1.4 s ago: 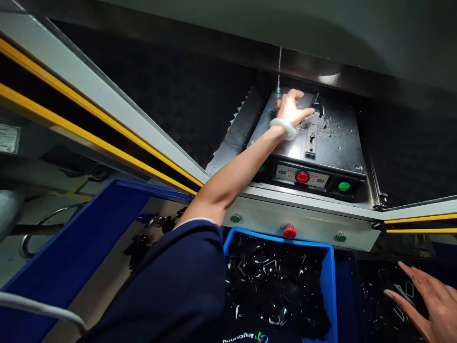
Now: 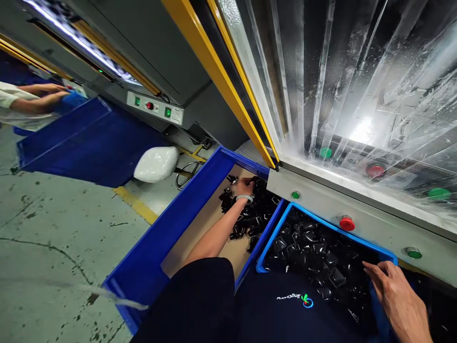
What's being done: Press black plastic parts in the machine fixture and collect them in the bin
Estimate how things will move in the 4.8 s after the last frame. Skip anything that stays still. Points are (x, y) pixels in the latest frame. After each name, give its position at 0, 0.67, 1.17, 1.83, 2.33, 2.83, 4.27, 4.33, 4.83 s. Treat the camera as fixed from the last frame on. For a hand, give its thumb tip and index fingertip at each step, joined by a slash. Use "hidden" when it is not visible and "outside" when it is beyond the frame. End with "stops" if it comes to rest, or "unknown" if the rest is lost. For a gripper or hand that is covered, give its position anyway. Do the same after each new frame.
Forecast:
black plastic part: hidden hidden (422, 84) outside hidden hidden hidden hidden hidden
black plastic part: (249, 182) (338, 217) (358, 203) (403, 84) (409, 84) (417, 85) stops
black plastic part: hidden hidden hidden hidden hidden hidden hidden (247, 184) (330, 207)
left hand: (258, 176)/(254, 177) (331, 217)/(334, 210) (361, 201)/(349, 198) (414, 63)/(408, 74) unknown
right hand: (368, 274)/(364, 263) (349, 240)/(343, 222) (372, 218)/(358, 205) (454, 163)/outside (447, 292)/(451, 269) (425, 263)/(420, 251) (370, 265)/(368, 255) (369, 263)/(368, 253) (343, 225)/(346, 228)

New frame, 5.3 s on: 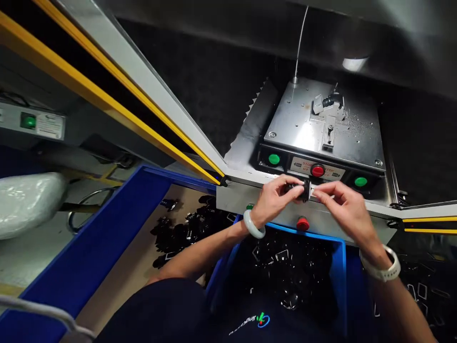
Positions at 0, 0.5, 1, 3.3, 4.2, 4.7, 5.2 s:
black plastic part: (331, 99) (341, 95) hidden hidden hidden hidden hidden
black plastic part: (305, 191) (317, 100) (332, 101) (332, 101) (332, 101) (336, 95) hidden
black plastic part: hidden hidden hidden (187, 211) (289, 219) (309, 112) (331, 94)
left hand: (305, 189)/(304, 185) (317, 88)/(314, 94) (313, 121)/(313, 114) (188, 213)/(174, 213) (301, 223)/(299, 211) (311, 100)/(306, 106) (331, 101)/(328, 92)
right hand: (316, 191)/(315, 191) (332, 97)/(345, 95) (385, 272)/(387, 248) unknown

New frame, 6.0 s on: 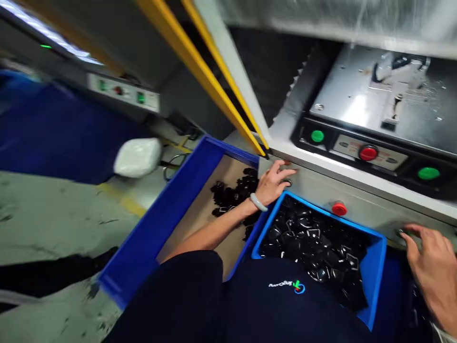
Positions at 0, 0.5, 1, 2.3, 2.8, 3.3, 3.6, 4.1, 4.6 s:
black plastic part: (400, 63) (400, 63) (400, 63) (400, 63) (430, 81) hidden hidden hidden hidden
black plastic part: hidden hidden (231, 193) (346, 165) (389, 62) (410, 61) (410, 61) hidden hidden
right hand: (402, 234)/(402, 229) (345, 256)/(339, 247) (351, 250)/(342, 241) (368, 161)/(366, 159) (422, 78)/(437, 67) (422, 258)/(421, 239) (402, 231)/(404, 231) (356, 244)/(353, 234) (345, 242)/(342, 236)

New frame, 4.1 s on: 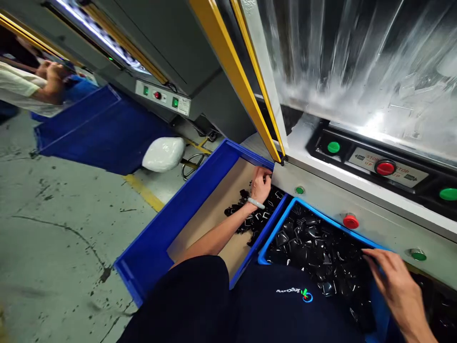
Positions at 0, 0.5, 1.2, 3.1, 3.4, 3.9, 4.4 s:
black plastic part: hidden (252, 187) (336, 211) (436, 82) stops
left hand: (268, 177)/(271, 175) (257, 176)/(259, 177) (330, 202)/(336, 203) (405, 98)/(408, 89) (308, 189)/(312, 183) (270, 175)/(271, 170) unknown
right hand: (369, 262)/(366, 251) (358, 259)/(354, 252) (347, 218)/(344, 217) (428, 281)/(426, 263) (422, 258)/(418, 253) (378, 267)/(379, 258) (359, 276)/(354, 266)

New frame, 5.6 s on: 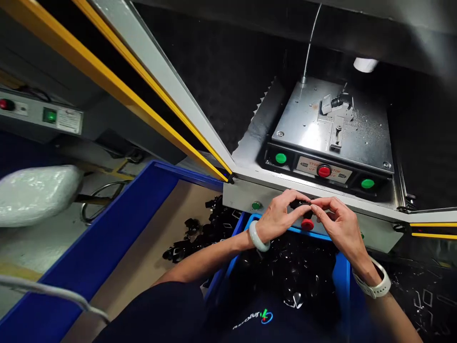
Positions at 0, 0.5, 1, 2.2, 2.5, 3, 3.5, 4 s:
black plastic part: (303, 205) (326, 104) (348, 99) hidden hidden hidden hidden (341, 98)
black plastic part: hidden hidden hidden hidden hidden (254, 206) (301, 211) (314, 177)
small black plastic cover: hidden hidden hidden hidden hidden (298, 238) (306, 212) (316, 178)
left hand: (309, 207)/(311, 202) (327, 98)/(322, 102) (324, 113)/(324, 102) (199, 207)/(191, 209) unknown
right hand: (314, 204)/(311, 204) (342, 92)/(353, 93) (393, 282)/(392, 255) (316, 259)/(311, 251) (319, 261)/(314, 249) (308, 233)/(306, 232) (312, 209)/(311, 210) (322, 176)/(321, 177)

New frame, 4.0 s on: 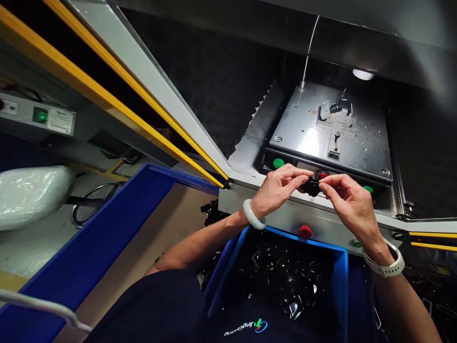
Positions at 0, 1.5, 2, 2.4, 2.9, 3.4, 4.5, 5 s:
black plastic part: (312, 185) hidden (338, 105) (338, 105) hidden hidden (343, 108) (394, 221)
black plastic part: hidden hidden hidden hidden hidden (200, 216) (310, 146) (330, 127)
small black plastic cover: (314, 187) hidden (344, 109) hidden hidden hidden (347, 108) (400, 221)
right hand: (320, 184)/(319, 184) (385, 302)/(379, 277) (359, 246)/(359, 242) unknown

